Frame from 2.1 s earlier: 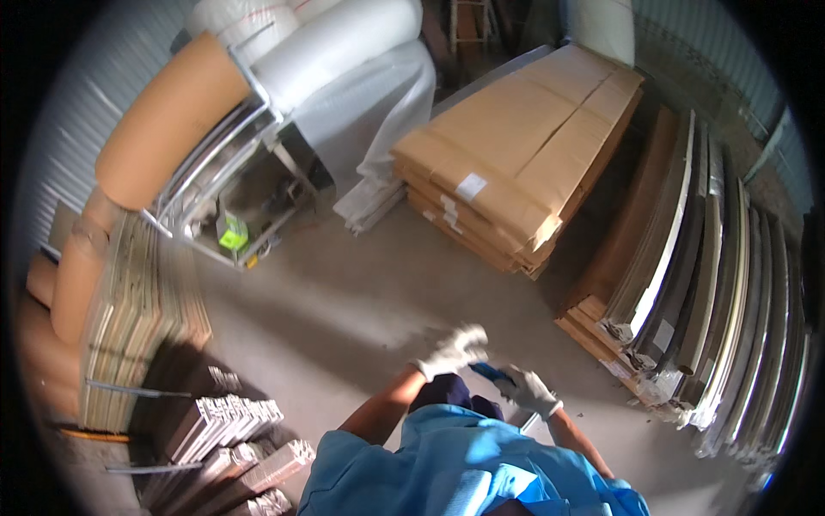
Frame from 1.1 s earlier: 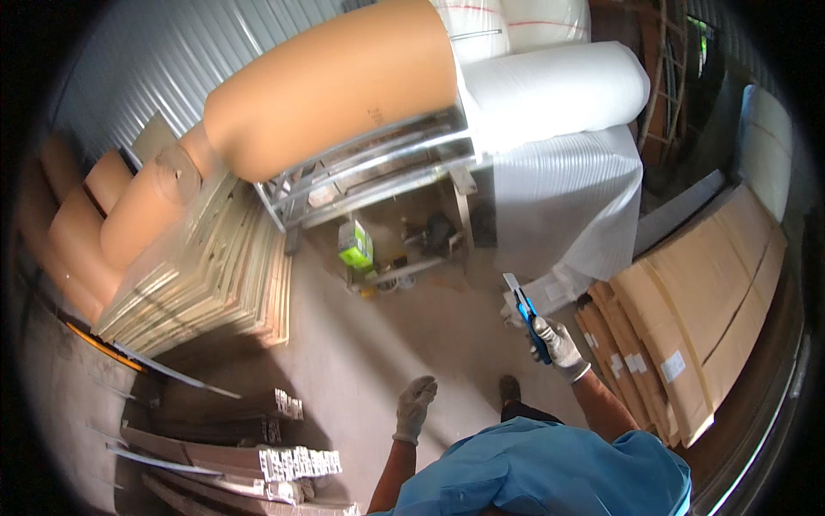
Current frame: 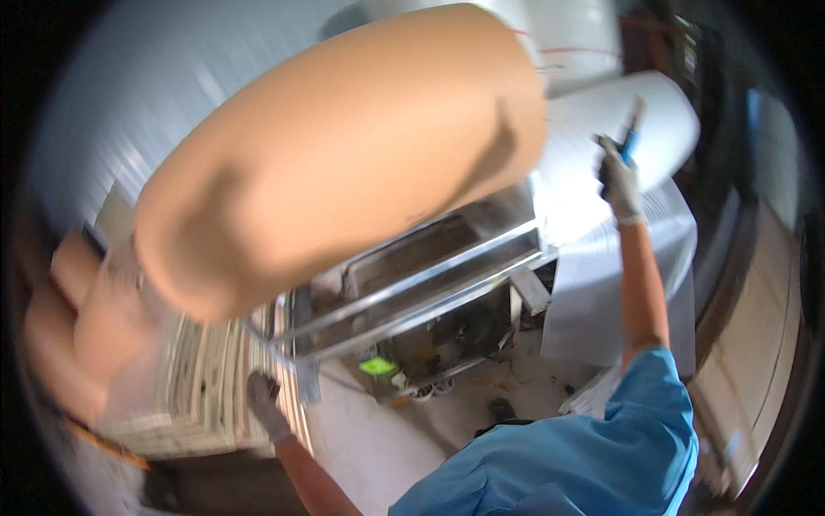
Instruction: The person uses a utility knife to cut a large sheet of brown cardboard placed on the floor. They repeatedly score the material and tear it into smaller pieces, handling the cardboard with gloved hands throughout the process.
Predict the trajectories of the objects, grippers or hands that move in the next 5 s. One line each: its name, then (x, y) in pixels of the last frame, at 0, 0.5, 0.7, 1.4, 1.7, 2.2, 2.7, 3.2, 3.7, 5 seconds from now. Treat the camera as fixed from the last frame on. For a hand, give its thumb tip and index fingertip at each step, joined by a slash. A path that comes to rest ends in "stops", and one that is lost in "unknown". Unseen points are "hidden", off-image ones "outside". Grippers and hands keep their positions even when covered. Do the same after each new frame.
blue utility knife: (628, 144) (535, 141) (533, 136) (579, 120) (566, 37) (564, 29) (591, 147) (594, 92) (565, 87) (279, 141)
brown cardboard roll and sheet: (342, 157) (342, 157) (342, 157) (358, 152) (330, 150) (344, 167) (331, 174) stops
left hand: (257, 378)/(258, 371) (244, 333)/(245, 338) (237, 306)/(238, 314) (179, 306)/(178, 307) (135, 283)/(135, 290) (138, 229)/(134, 244) (196, 330)/(201, 323) (159, 288)/(155, 292) (126, 262)/(130, 263) (151, 216)/(149, 203)
right hand: (604, 142)/(595, 141) (523, 138)/(532, 131) (523, 134)/(533, 128) (560, 114)/(554, 114) (548, 42)/(548, 31) (545, 30)/(549, 33) (576, 148)/(573, 146) (581, 93)/(574, 92) (543, 93)/(553, 79) (294, 158)/(288, 134)

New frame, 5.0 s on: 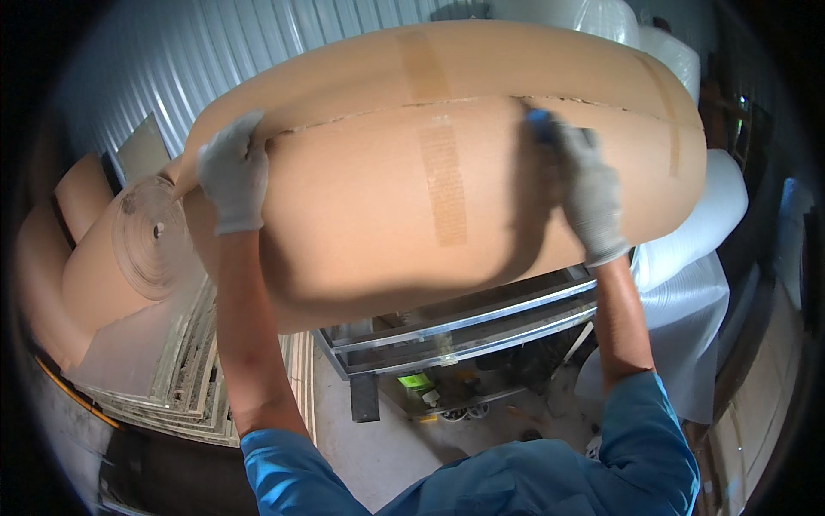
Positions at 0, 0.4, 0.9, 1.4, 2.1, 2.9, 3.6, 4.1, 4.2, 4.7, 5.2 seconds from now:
blue utility knife: (539, 123) (616, 140) (705, 176) (688, 234) (659, 418) (724, 476) hidden hidden hidden hidden hidden
brown cardboard roll and sheet: (438, 168) (515, 161) (521, 159) (525, 165) (601, 344) (695, 507) hidden outside hidden hidden hidden
left hand: (253, 136)/(258, 115) (324, 109)/(333, 84) (302, 120)/(314, 96) (304, 178)/(305, 159) (411, 478)/(418, 461) outside unknown
right hand: (555, 152)/(556, 123) (622, 165)/(628, 141) (709, 192)/(712, 180) (699, 217)/(678, 219) (711, 382)/(674, 361) (756, 444)/(748, 440) unknown

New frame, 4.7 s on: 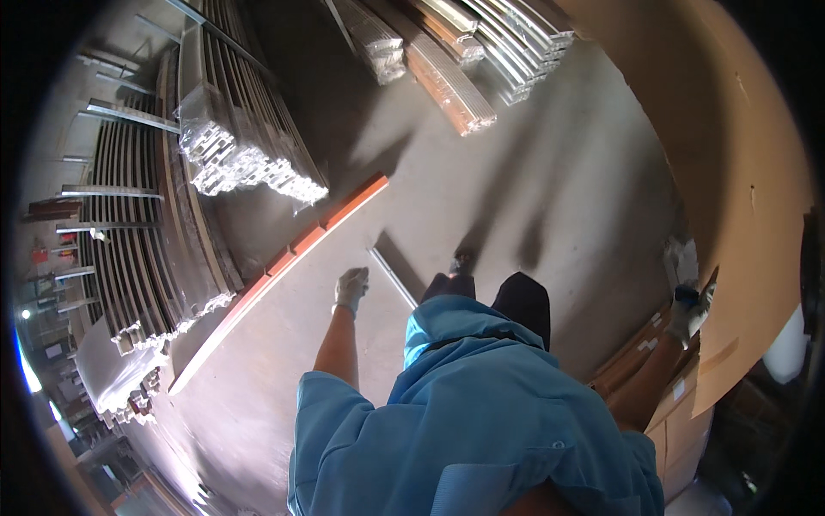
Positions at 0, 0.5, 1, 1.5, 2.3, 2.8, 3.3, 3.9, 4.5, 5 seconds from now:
blue utility knife: (686, 297) (616, 374) (408, 469) (317, 470) (247, 476) (230, 479) (221, 484) (210, 484) (209, 489) (201, 490)
brown cardboard roll and sheet: (728, 168) (714, 289) (469, 465) (329, 441) (249, 453) (239, 472) (224, 472) (201, 463) (196, 472) (183, 463)
left hand: (365, 269)/(366, 272) (360, 295)/(362, 292) (295, 373)/(351, 345) (253, 400)/(267, 395) (214, 418)/(222, 419) (196, 419)/(203, 418) (196, 431)/(202, 430) (183, 436)/(188, 435) (180, 450)/(186, 449) (184, 469)/(191, 471)
right hand: (713, 284)/(711, 266) (654, 376)/(663, 349) (429, 483)/(445, 462) (330, 473)/(335, 470) (255, 481)/(257, 479) (235, 482)/(237, 481) (226, 486)/(226, 486) (213, 486)/(215, 486) (212, 491)/(213, 490) (202, 492)/(202, 491)

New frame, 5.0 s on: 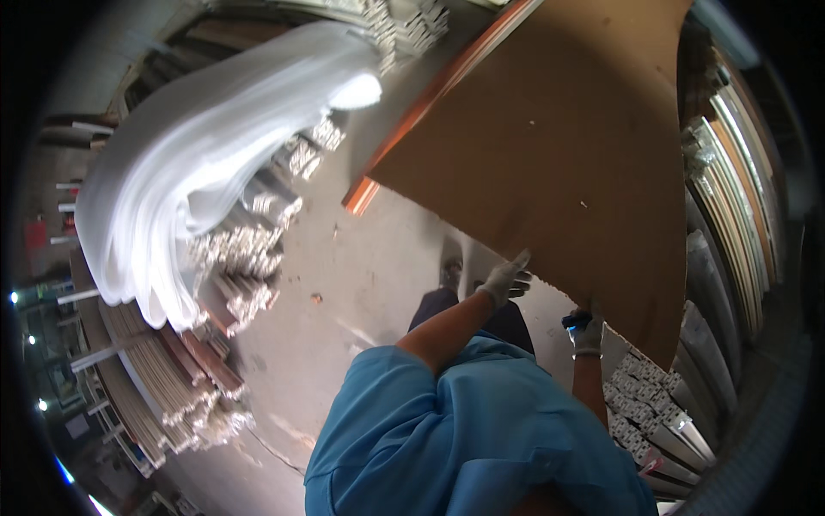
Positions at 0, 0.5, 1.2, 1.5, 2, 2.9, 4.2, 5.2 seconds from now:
blue utility knife: (575, 321) (551, 384) (492, 424) (480, 427) (496, 433) (548, 338) (554, 320) (540, 324)
brown cardboard roll and sheet: (561, 148) (553, 212) (559, 255) (534, 260) (519, 214) (485, 219) (496, 212) (518, 206)
left hand: (526, 251)/(528, 269) (517, 322)/(513, 317) (448, 368)/(451, 365) (428, 365)/(433, 366) (441, 306)/(438, 306) (443, 256)/(443, 258) (441, 245)/(439, 249) (431, 243)/(433, 246)
right hand: (595, 298)/(588, 304) (573, 362)/(566, 366) (505, 411)/(504, 412) (490, 416)/(480, 419) (492, 425)/(488, 427) (543, 330)/(548, 335) (548, 314)/(549, 316) (537, 320)/(539, 323)

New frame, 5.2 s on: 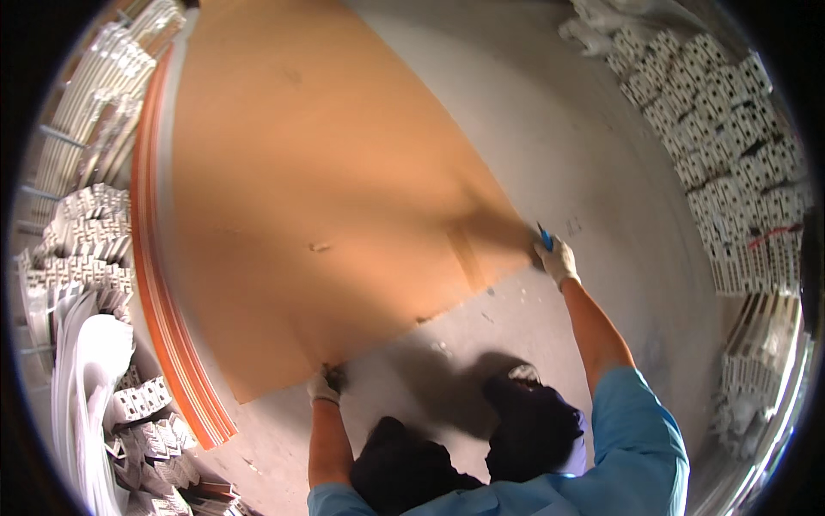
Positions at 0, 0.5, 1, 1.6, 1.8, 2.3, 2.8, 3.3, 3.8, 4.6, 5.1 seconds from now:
blue utility knife: (547, 240) (539, 236) (565, 272) (700, 382) (753, 426) (741, 283) outside outside outside outside outside
brown cardboard roll and sheet: (329, 193) (320, 187) (312, 86) stops
left hand: (321, 361)/(326, 361) (325, 360)/(329, 359) (347, 394)/(342, 405) outside outside outside (130, 391)/(150, 400) (77, 179)/(85, 188) (127, 75)/(126, 78) (141, 14)/(144, 16) outside
right hand: (537, 243)/(545, 242) (534, 244)/(544, 240) (555, 282)/(564, 278) (669, 428)/(681, 410) (714, 487)/(722, 455) (728, 358)/(733, 344) outside outside outside outside outside

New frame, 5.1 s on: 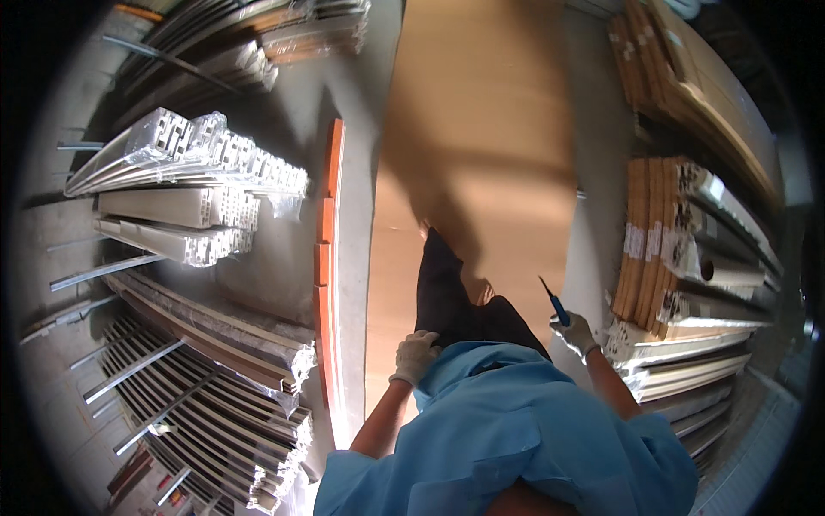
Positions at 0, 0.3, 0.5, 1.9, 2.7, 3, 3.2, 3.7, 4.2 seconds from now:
blue utility knife: (558, 307) (554, 313) (575, 310) (594, 206) (492, 157) (482, 163) (491, 168) (484, 176) (581, 145)
brown cardboard roll and sheet: (477, 168) (477, 168) (477, 168) (477, 162) (428, 150) (402, 138) (398, 137) (417, 148) (470, 156)
left hand: (437, 346)/(436, 337) (430, 325)/(433, 326) (417, 338)/(423, 344) (348, 175)/(347, 181) (383, 170)/(380, 173) (387, 176)/(382, 177) (387, 180)/(379, 178) (391, 183)/(384, 182) (373, 190)/(366, 191)
right hand: (552, 325)/(554, 321) (546, 328)/(549, 323) (574, 327)/(568, 333) (582, 201)/(581, 206) (490, 167)/(491, 165) (477, 174)/(484, 176) (485, 179)/(490, 178) (479, 185)/(483, 185) (571, 153)/(574, 155)

